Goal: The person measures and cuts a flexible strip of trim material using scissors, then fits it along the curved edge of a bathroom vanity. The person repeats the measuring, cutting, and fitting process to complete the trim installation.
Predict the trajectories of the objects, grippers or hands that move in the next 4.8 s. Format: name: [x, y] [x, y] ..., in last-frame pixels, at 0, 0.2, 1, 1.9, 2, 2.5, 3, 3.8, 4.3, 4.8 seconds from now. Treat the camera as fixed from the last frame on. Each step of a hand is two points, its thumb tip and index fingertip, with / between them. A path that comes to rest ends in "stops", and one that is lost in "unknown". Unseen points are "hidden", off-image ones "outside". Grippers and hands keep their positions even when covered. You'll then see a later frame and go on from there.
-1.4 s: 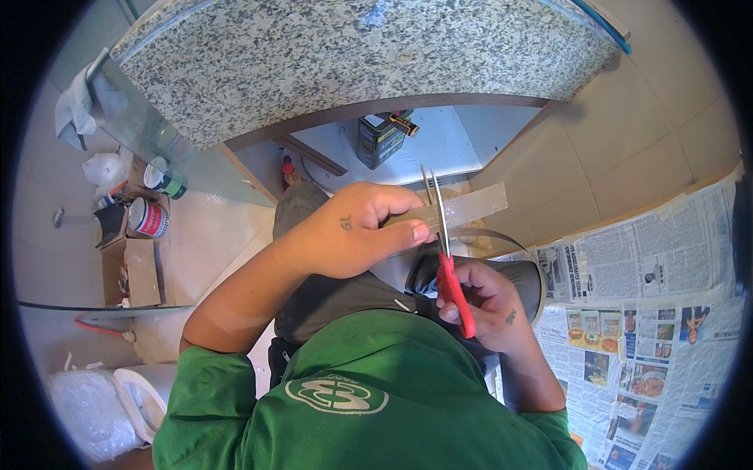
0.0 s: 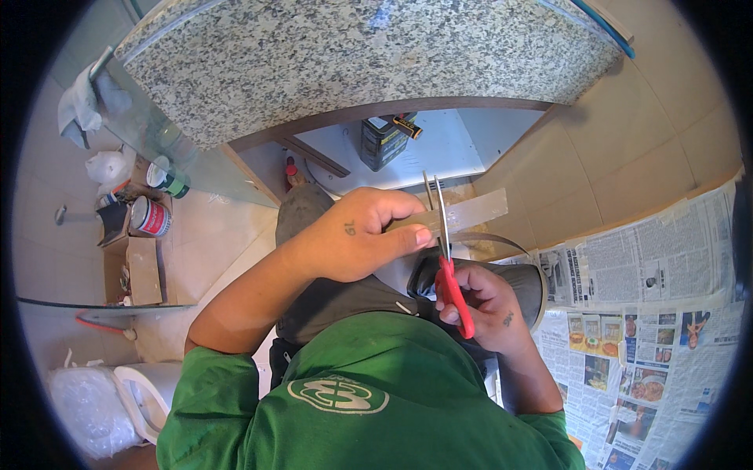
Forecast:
red-handled scissors: [447, 263] [448, 263] [448, 260] [440, 258] [439, 258] [439, 263] [438, 262] [437, 258] [470, 240] [494, 231]
brown flexible trim strip: [461, 215] [462, 216] [461, 214] [456, 213] [455, 214] [455, 224] [454, 224] [451, 223] [372, 152] [373, 158]
left hand: [428, 235]/[410, 244] [429, 235]/[419, 243] [429, 233]/[420, 242] [428, 230]/[414, 246] [427, 231]/[413, 247] [428, 242]/[415, 255] [429, 243]/[416, 253] [427, 240]/[408, 253] [372, 172]/[380, 171] [376, 180]/[379, 175]
right hand: [436, 316]/[443, 294] [437, 315]/[444, 293] [438, 309]/[445, 292] [431, 304]/[436, 289] [431, 306]/[433, 287] [427, 318]/[432, 286] [430, 316]/[432, 283] [428, 308]/[432, 285] [456, 258]/[461, 251] [481, 239]/[493, 243]

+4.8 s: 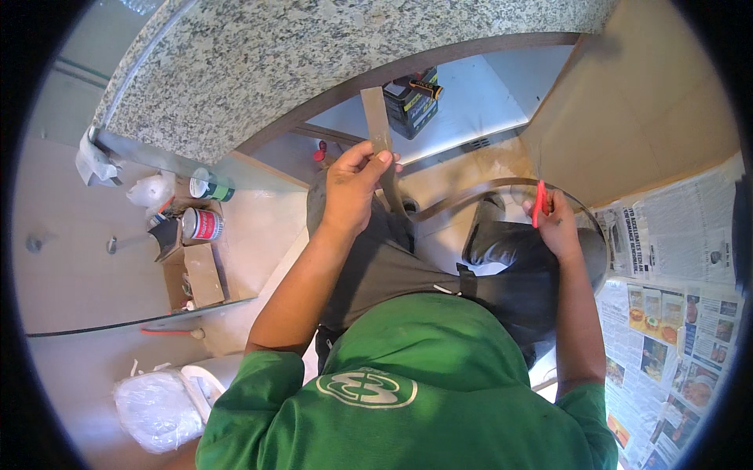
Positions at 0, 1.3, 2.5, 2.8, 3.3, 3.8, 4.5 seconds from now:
red-handled scissors: [540, 190] [545, 184] [545, 186] [544, 183] [546, 183] [512, 238] [495, 235]
brown flexible trim strip: [380, 132] [377, 140] [376, 140] [378, 140] [378, 113] [483, 154] [502, 192]
left hand: [388, 154]/[392, 148] [361, 101]/[355, 104] [357, 99]/[352, 100] [358, 96]/[352, 98] [381, 121]/[383, 124] [459, 181]/[453, 184] [476, 212]/[468, 217]
right hand: [526, 202]/[541, 205] [530, 196]/[538, 204] [529, 200]/[539, 209] [528, 199]/[537, 204] [533, 201]/[538, 201] [507, 292]/[501, 257] [491, 291]/[491, 258]

